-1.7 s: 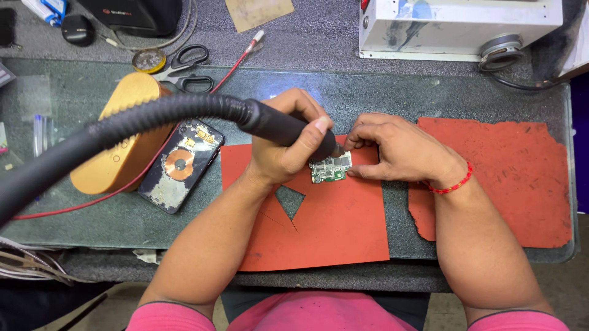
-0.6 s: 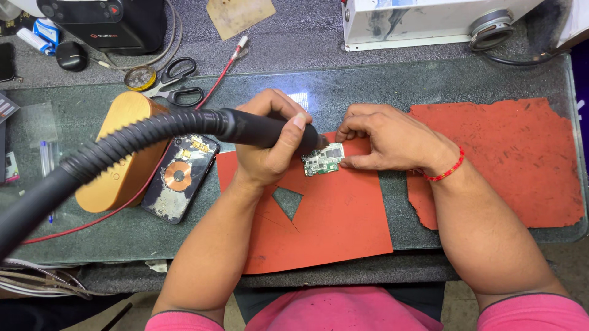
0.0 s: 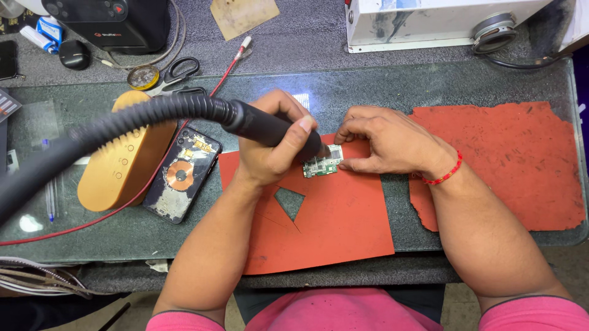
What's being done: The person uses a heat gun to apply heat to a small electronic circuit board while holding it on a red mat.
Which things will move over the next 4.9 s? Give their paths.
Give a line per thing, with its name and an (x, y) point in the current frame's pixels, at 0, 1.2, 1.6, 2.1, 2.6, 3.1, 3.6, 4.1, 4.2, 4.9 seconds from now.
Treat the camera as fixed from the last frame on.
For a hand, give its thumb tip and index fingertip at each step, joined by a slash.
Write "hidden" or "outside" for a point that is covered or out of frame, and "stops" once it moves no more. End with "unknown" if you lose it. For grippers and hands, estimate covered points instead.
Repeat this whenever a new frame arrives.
left hand: (307, 123)/(304, 128) (307, 119)/(303, 124) (307, 119)/(302, 125) (309, 119)/(304, 124) (309, 120)/(306, 126) (314, 127)/(308, 131) (315, 131)/(308, 134) (315, 127)/(307, 133) (319, 132)/(310, 137) (309, 124)/(303, 130)

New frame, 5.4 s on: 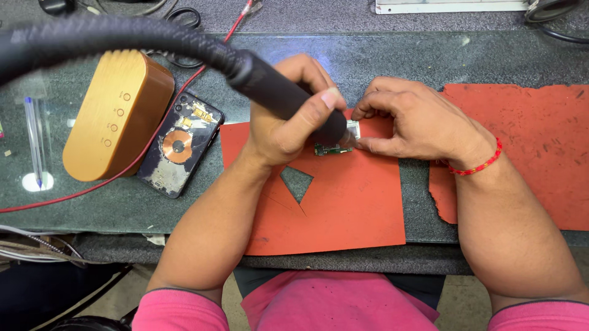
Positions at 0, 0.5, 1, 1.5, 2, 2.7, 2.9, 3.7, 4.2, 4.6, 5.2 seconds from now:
black heat gun with ribbed hose: (283, 97) (281, 96) (274, 95) (282, 103) (283, 104) (290, 105) (296, 109) (282, 103) (286, 97) (291, 95) (297, 102)
left hand: (329, 96)/(322, 104) (323, 94)/(319, 99) (326, 93)/(318, 98) (328, 95)/(320, 101) (331, 98)/(319, 106) (339, 103)/(327, 108) (341, 105)/(327, 112) (333, 97)/(323, 104) (336, 90)/(322, 98) (337, 99)/(322, 104) (343, 103)/(327, 110)

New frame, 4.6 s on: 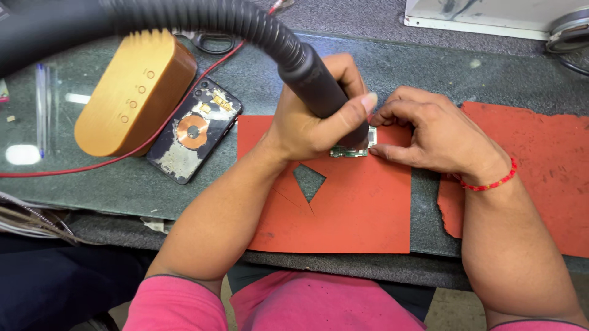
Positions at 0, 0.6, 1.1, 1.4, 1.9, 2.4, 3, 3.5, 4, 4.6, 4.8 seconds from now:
black heat gun with ribbed hose: (322, 95) (327, 102) (321, 103) (324, 104) (315, 102) (318, 104) (315, 104) (328, 110) (328, 107) stops

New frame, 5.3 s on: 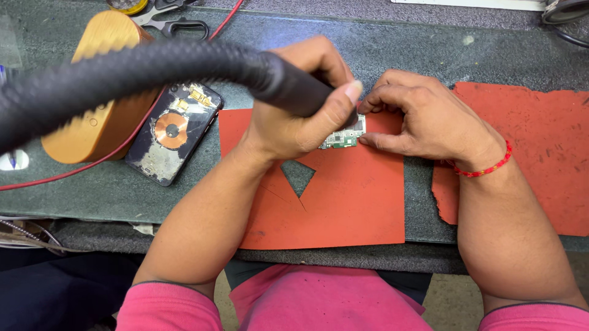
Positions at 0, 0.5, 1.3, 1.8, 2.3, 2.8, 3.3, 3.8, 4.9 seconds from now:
black heat gun with ribbed hose: (300, 93) (292, 86) (305, 93) (298, 83) (302, 87) (314, 102) (316, 104) (315, 109) (310, 101)
left hand: (358, 92)/(340, 98) (352, 90)/(336, 98) (357, 91)/(339, 98) (353, 86)/(335, 96) (356, 88)/(340, 99) (367, 100)/(347, 106) (367, 99)/(346, 103) (365, 100)/(345, 102) (361, 99)/(340, 104)

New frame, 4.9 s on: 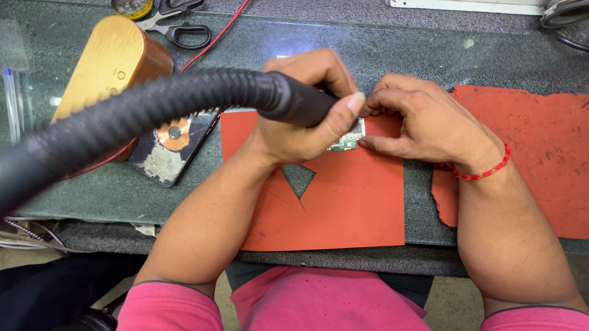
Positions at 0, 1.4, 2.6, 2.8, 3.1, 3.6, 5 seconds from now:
black heat gun with ribbed hose: (309, 104) (301, 98) (304, 95) (302, 96) (308, 98) (297, 93) (293, 89)
left hand: (360, 102)/(339, 107) (361, 100)/(340, 107) (356, 96)/(337, 103) (358, 96)/(338, 104) (359, 98)/(339, 103) (356, 92)/(339, 100) (353, 88)/(337, 97)

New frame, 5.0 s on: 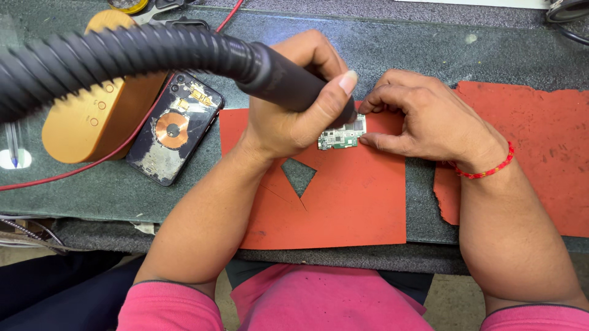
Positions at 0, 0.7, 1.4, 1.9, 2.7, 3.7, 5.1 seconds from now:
black heat gun with ribbed hose: (293, 87) (303, 93) (300, 93) (305, 99) (308, 97) (303, 101) (307, 95)
left hand: (354, 86)/(338, 95) (358, 93)/(340, 103) (360, 94)/(344, 100) (362, 98)/(344, 104) stops

